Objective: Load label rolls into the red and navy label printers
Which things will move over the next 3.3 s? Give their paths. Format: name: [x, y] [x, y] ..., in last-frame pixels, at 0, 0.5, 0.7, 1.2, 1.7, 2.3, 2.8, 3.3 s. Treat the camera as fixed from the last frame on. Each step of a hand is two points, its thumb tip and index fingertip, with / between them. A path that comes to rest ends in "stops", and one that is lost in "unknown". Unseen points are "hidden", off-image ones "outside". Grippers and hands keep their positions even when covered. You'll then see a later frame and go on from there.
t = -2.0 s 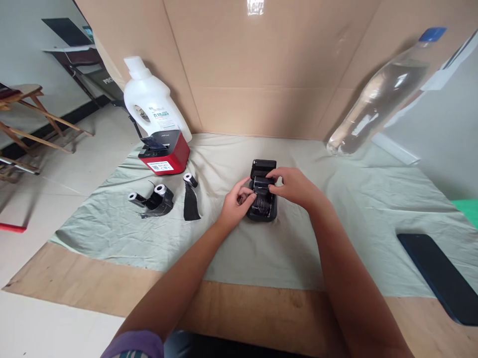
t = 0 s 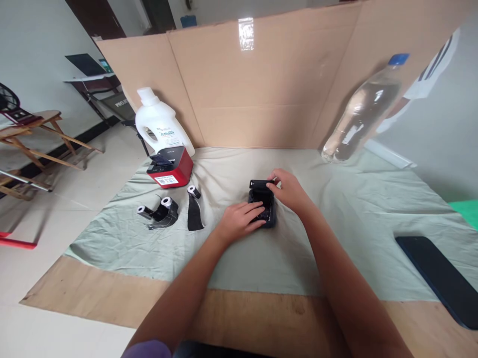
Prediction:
navy label printer: [262, 207] [262, 206] [261, 206] [259, 206] [260, 208] [270, 209] [339, 175] [344, 179]
left hand: [264, 221]/[265, 208] [266, 223]/[265, 217] [263, 227]/[266, 219] [261, 227]/[266, 221] [261, 224]/[265, 217] [272, 227]/[262, 196] [343, 192]/[333, 172] [345, 194]/[339, 171]
right hand: [270, 184]/[269, 184] [270, 190]/[268, 188] [270, 197]/[267, 195] [267, 201]/[264, 191] [267, 202]/[264, 190] [283, 209]/[276, 198] [366, 165]/[343, 171] [367, 175]/[353, 173]

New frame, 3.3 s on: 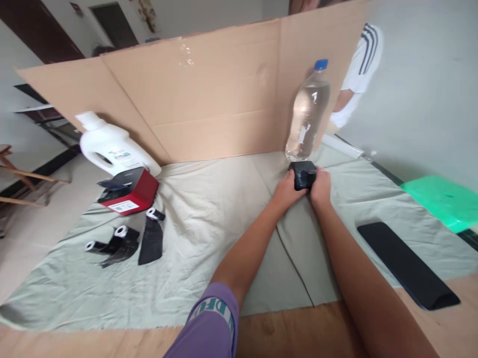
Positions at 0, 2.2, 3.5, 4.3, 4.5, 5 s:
red label printer: [129, 192] [129, 178] [216, 204] stops
left hand: [306, 191]/[298, 169] [102, 184]/[107, 176] [199, 220]/[192, 198] [194, 215]/[198, 210] [194, 215]/[198, 210] [194, 219]/[196, 208]
right hand: [321, 169]/[312, 169] [109, 197]/[136, 159] [213, 220]/[225, 195] [225, 209]/[230, 196] [226, 207]/[229, 194] [223, 184]/[223, 178]

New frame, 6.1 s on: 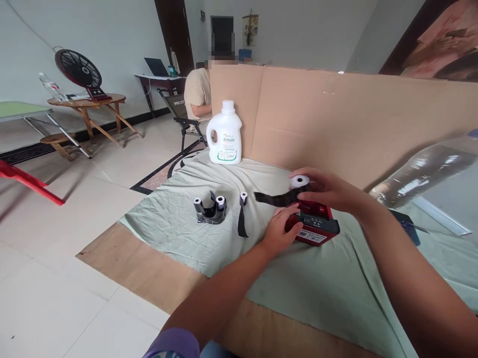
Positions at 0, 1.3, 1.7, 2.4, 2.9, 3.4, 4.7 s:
red label printer: [315, 223] hidden [315, 211] [314, 214] stops
black label roll with white core: [220, 204] [220, 204] [221, 192] [229, 190] [243, 208] [226, 217] [162, 190]

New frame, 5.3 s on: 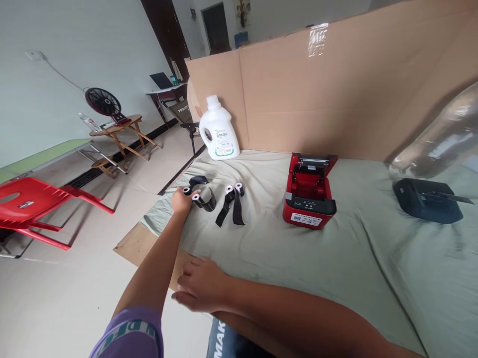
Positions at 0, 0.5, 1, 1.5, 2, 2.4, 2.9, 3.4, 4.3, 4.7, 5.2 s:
black label roll with white core: [239, 189] [239, 189] [243, 173] [285, 182] [299, 179] [310, 187] [307, 191] [310, 194] hidden hidden hidden
left hand: [199, 190]/[188, 192] [198, 183]/[191, 183] [247, 179]/[249, 163] [294, 190]/[280, 163] [284, 200]/[277, 187] [311, 237]/[321, 221] [303, 222]/[316, 216] [301, 227]/[314, 221] [290, 188]/[289, 187] [292, 191]/[291, 189] [286, 192]/[291, 197]
right hand: [170, 303]/[185, 291] [171, 300]/[184, 292] [217, 224]/[228, 232] [283, 169]/[281, 174] [305, 174]/[296, 175] [311, 184]/[300, 183] [311, 185]/[305, 188] [336, 166]/[330, 163] [331, 193]/[329, 183] [330, 194]/[327, 183] [333, 196]/[325, 191]

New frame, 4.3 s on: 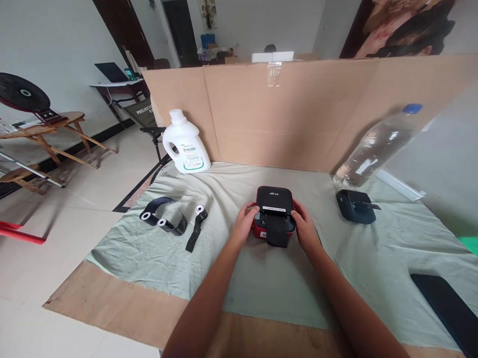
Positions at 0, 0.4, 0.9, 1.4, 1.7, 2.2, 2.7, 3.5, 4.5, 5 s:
navy label printer: [356, 207] [356, 207] [356, 207] [356, 207] [356, 207] [356, 207] [356, 207] [350, 207] [268, 219] [270, 223]
red label printer: [273, 214] [274, 214] [274, 214] [262, 209] [201, 178] [193, 178] stops
left hand: [258, 206]/[258, 204] [259, 209]/[259, 207] [255, 211]/[259, 214] [244, 215]/[247, 204] [183, 180]/[192, 179] [175, 175]/[181, 178] [221, 212]/[225, 200] [274, 282]/[281, 257] [273, 285]/[279, 260] [257, 246]/[257, 254]
right hand: [291, 209]/[290, 199] [291, 210]/[289, 199] [293, 212]/[288, 205] [265, 231]/[273, 207] [205, 192]/[213, 173] [196, 188]/[204, 173] [275, 209]/[273, 201] [338, 205]/[361, 198] [260, 219]/[285, 199] [282, 234]/[280, 222]

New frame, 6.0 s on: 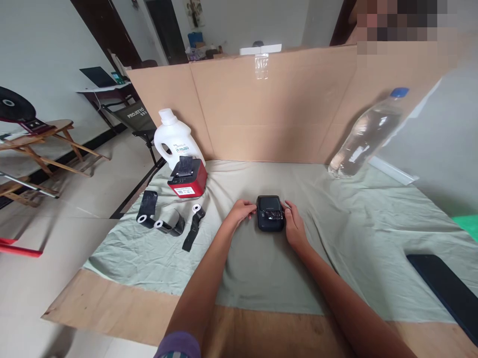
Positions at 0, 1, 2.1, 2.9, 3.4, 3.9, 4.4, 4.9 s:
thin black label roll: hidden hidden [269, 205] [269, 204] [165, 210] [175, 232] [181, 231] [181, 231]
left hand: [257, 208]/[255, 212] [256, 208]/[256, 211] [257, 196]/[257, 187] [266, 207]/[268, 203] [177, 213]/[170, 222] [180, 233]/[174, 243] [181, 245]/[173, 247] [145, 216]/[133, 218]

